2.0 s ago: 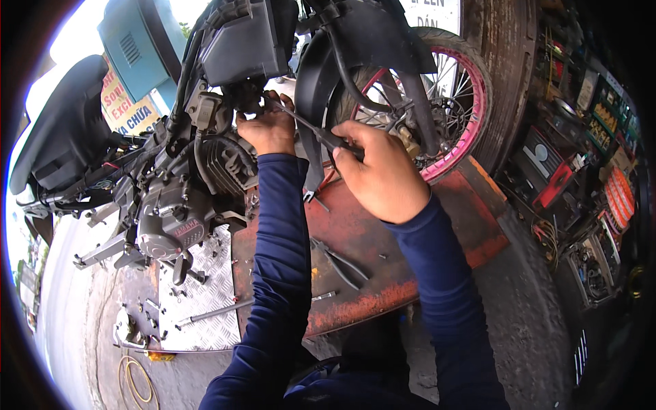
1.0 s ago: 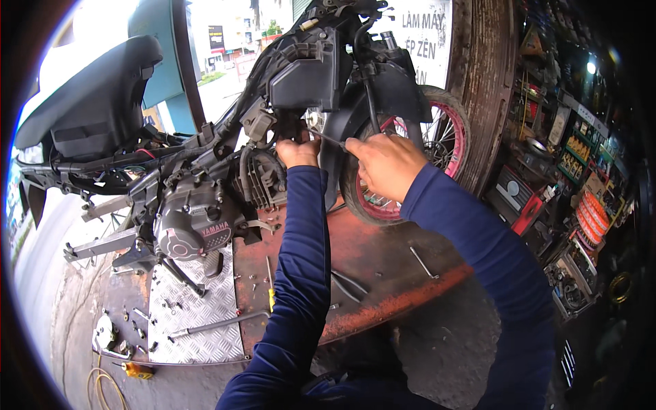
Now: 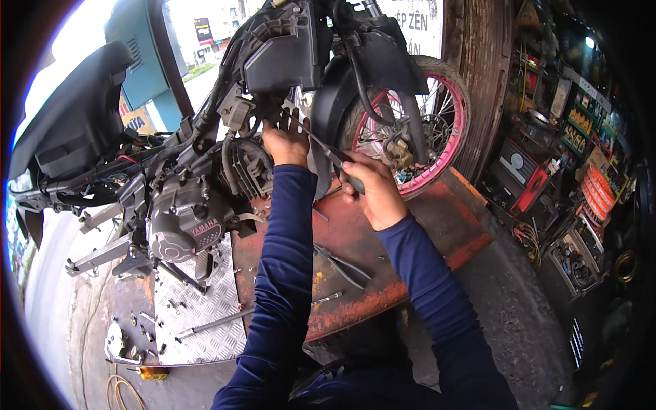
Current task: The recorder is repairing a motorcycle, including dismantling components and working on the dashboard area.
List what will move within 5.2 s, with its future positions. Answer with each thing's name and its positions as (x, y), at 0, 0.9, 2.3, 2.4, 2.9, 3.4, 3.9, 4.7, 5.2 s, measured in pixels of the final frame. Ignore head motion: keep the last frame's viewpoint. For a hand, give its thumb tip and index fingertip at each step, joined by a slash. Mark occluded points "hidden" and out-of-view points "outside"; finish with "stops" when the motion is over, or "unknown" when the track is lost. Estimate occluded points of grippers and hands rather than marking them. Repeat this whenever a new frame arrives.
long black-handled screwdriver: (332, 155) (308, 172) (468, 288) (516, 296) (546, 254) (564, 271) (566, 347) (574, 326) (582, 295)
left hand: (267, 118)/(274, 109) (275, 104)/(282, 89) (448, 296)/(446, 302) (527, 295)/(522, 307) (551, 257)/(544, 262) (573, 274)/(573, 279) (579, 346)/(577, 350) (585, 322)/(580, 329) (590, 291)/(589, 298)
right hand: (346, 167)/(337, 161) (325, 196)/(320, 195) (489, 327)/(473, 317) (525, 322)/(509, 322) (580, 264)/(577, 272) (563, 264)/(562, 266) (552, 264)/(552, 265) (562, 266)/(562, 267) (570, 270)/(572, 267)

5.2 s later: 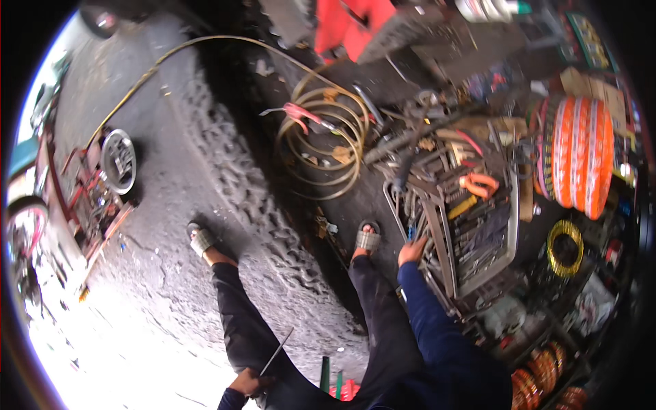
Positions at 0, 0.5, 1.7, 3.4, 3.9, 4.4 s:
long black-handled screwdriver: (266, 367) (134, 328) hidden hidden hidden hidden
large metal locking pliers: (417, 236) (77, 319) hidden hidden hidden hidden
left hand: (272, 380)/(266, 382) (139, 329)/(148, 333) unknown
right hand: (413, 238)/(425, 232) (113, 379)/(117, 372) unknown

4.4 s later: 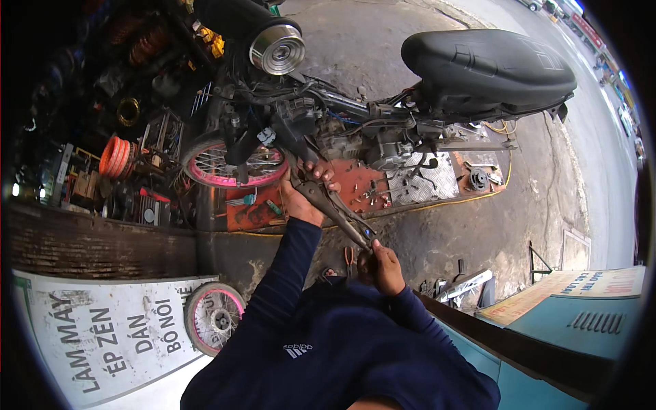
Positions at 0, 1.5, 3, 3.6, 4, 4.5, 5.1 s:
large metal locking pliers: (330, 205) (346, 178) (331, 173) (336, 177) (339, 176) (338, 175) (332, 172)
left hand: (287, 167)/(306, 169) (312, 154)/(325, 153) (320, 151)/(326, 150) (301, 156)/(314, 158) (300, 152)/(314, 152) (301, 153)/(315, 153) (320, 155)/(326, 151)
right hand: (364, 252)/(360, 260) (376, 202)/(375, 220) (342, 170)/(335, 179) (357, 204)/(359, 212) (364, 196)/(362, 210) (369, 190)/(366, 208) (372, 171)/(350, 180)

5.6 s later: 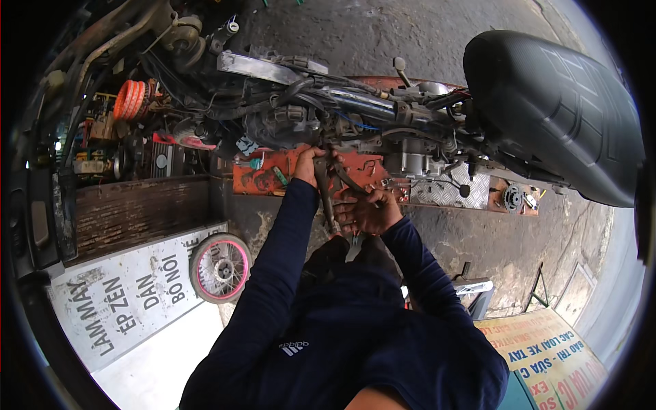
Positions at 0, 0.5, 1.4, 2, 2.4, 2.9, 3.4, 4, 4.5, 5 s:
left hand: (322, 150)/(331, 150) (321, 148)/(332, 149) (320, 136)/(329, 139) (318, 135)/(328, 140) (313, 144)/(332, 148) (328, 154)/(333, 160) (317, 156)/(331, 158) (312, 154)/(322, 155) (321, 146)/(333, 149) (327, 147)/(339, 150)
right hand: (372, 196)/(341, 197) (358, 198)/(337, 200) (349, 195)/(327, 197) (340, 185)/(324, 197) (330, 193)/(324, 199) (330, 205)/(325, 198) (347, 210)/(338, 208) (349, 228)/(335, 236) (350, 198)/(328, 199) (354, 202)/(328, 198)

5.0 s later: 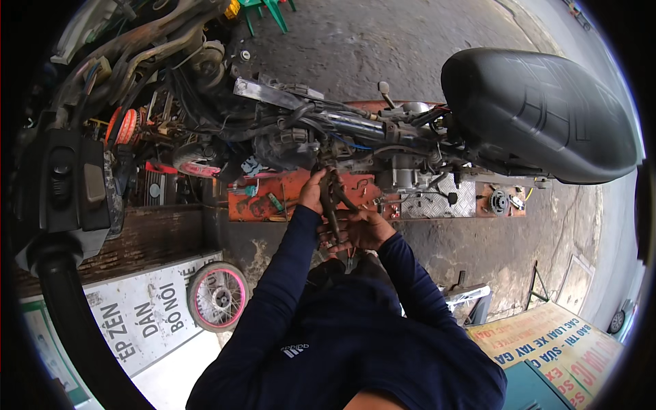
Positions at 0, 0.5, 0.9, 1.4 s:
right hand: (354, 215)/(329, 214) (359, 212)/(331, 211) (353, 209)/(331, 208) (335, 209)/(331, 216)

